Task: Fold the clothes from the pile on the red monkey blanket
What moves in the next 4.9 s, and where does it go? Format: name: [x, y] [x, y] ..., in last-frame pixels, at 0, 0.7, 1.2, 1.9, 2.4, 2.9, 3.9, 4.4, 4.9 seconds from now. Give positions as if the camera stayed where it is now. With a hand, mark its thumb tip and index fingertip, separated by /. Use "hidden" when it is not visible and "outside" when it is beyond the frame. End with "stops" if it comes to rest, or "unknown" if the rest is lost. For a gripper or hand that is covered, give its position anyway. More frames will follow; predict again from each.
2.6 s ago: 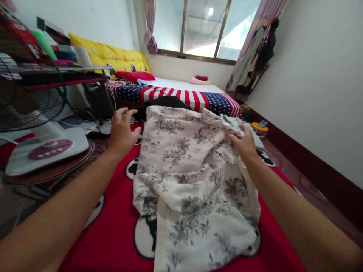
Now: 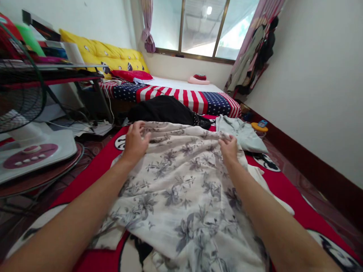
white floral shirt: [184, 189] [182, 188] [181, 186] [187, 194] [187, 193] [185, 186] [191, 172] [191, 179] [188, 172]
left hand: [149, 135]/[148, 126] [162, 155]/[163, 149] [163, 156]/[163, 149] [161, 154]/[163, 148] [135, 201]/[142, 182] [117, 237]/[128, 198] [120, 215]/[135, 190] [52, 216]/[61, 216] [69, 189]/[76, 179]

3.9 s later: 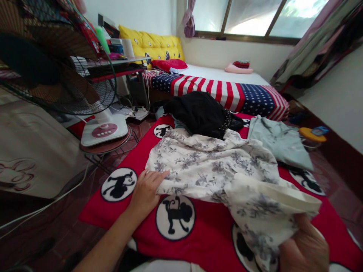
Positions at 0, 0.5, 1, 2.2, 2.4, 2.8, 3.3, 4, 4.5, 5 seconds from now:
white floral shirt: [216, 170] [215, 176] [212, 169] [211, 175] [206, 174] [212, 171] [217, 168] [214, 170] [207, 170] [205, 168]
left hand: [157, 186]/[168, 172] [125, 175]/[129, 176] [129, 160]/[131, 154] [160, 179]/[156, 177] [161, 186]/[161, 178] [142, 172]/[142, 171] [159, 144]/[155, 137] [151, 163]/[148, 152] [193, 166]/[196, 163] [190, 167]/[198, 163]

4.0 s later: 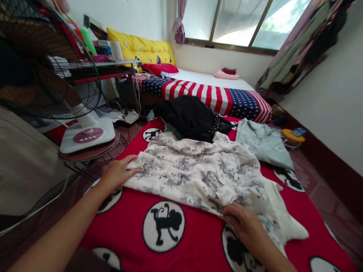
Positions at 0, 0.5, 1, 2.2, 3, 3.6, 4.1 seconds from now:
white floral shirt: [204, 174] [197, 173] [195, 172] [197, 174] [197, 173] [199, 177] [199, 176]
left hand: [139, 169]/[137, 157] [183, 171]/[186, 167] [180, 172]/[188, 166] [181, 171]/[187, 167] [181, 171]/[187, 167] [158, 152]/[150, 153] [156, 144]/[155, 139]
right hand: [225, 215]/[222, 218] [200, 175]/[198, 176] [201, 175]/[199, 176] [203, 176]/[202, 170] [203, 174]/[202, 173] stops

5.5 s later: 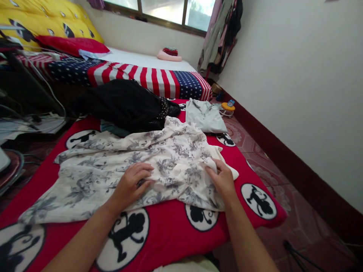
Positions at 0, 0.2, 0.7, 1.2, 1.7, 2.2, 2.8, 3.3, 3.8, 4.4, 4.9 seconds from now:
white floral shirt: [153, 165] [153, 165] [152, 167] [152, 167] [153, 166] [155, 168] [153, 170] [154, 170] [150, 181] [154, 183] [156, 182]
left hand: [152, 180]/[151, 179] [147, 177]/[147, 173] [149, 178]/[152, 168] [145, 170]/[146, 161] [114, 210]/[129, 198] [96, 208]/[108, 198] [83, 198]/[85, 180] [44, 222]/[84, 197] [40, 240]/[71, 224] [149, 170]/[154, 158] [149, 170]/[153, 158]
right hand: [206, 166]/[208, 165] [211, 163]/[211, 162] [205, 165]/[200, 158] [218, 183]/[221, 183] [228, 199]/[221, 193] [243, 195]/[230, 190] [211, 178]/[209, 171] [211, 193]/[193, 185] [210, 213]/[193, 203] [179, 122]/[177, 118] [177, 118]/[178, 116]

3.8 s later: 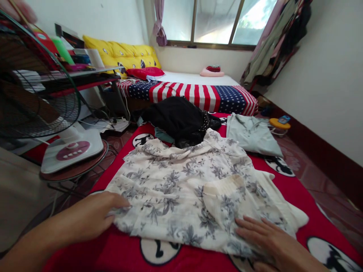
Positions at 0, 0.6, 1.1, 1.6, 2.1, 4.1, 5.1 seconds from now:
white floral shirt: [190, 190] [189, 193] [192, 192] [190, 197] [189, 199] [180, 197] [177, 195]
left hand: [115, 209]/[130, 205] [188, 178]/[192, 168] [187, 179]/[192, 168] [179, 169]/[183, 166] [181, 152]/[185, 149] [123, 159]/[129, 160] [210, 185]/[221, 183]
right hand: [257, 255]/[235, 233] [220, 137]/[219, 133] [220, 132]/[220, 131] [235, 193]/[224, 177] [231, 188]/[223, 181] [241, 205]/[226, 195] [254, 166]/[252, 164]

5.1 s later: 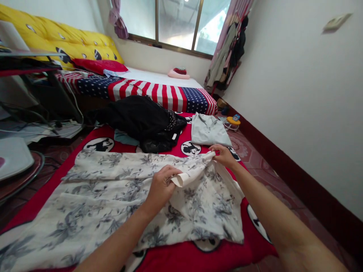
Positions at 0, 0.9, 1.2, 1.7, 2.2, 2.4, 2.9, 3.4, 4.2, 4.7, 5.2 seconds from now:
white floral shirt: [142, 200] [141, 198] [140, 197] [139, 197] [138, 198] [136, 199] [148, 198] [152, 202] [155, 200] [158, 192] [165, 190]
left hand: [173, 181]/[183, 177] [168, 207]/[177, 209] [170, 208]/[177, 209] [169, 208]/[177, 209] [171, 208]/[180, 203] [181, 212]/[184, 200] [184, 230]/[187, 228] [94, 185]/[105, 175] [58, 191]/[61, 186] [73, 192]/[69, 192] [73, 199]/[81, 188]
right hand: [212, 157]/[210, 156] [206, 153]/[209, 155] [215, 147]/[216, 153] [210, 157]/[214, 158] [218, 156]/[216, 156] [211, 163]/[209, 164] [199, 211]/[209, 215] [175, 186]/[169, 182] [150, 192]/[158, 196] [89, 201]/[95, 180] [88, 191]/[89, 182]

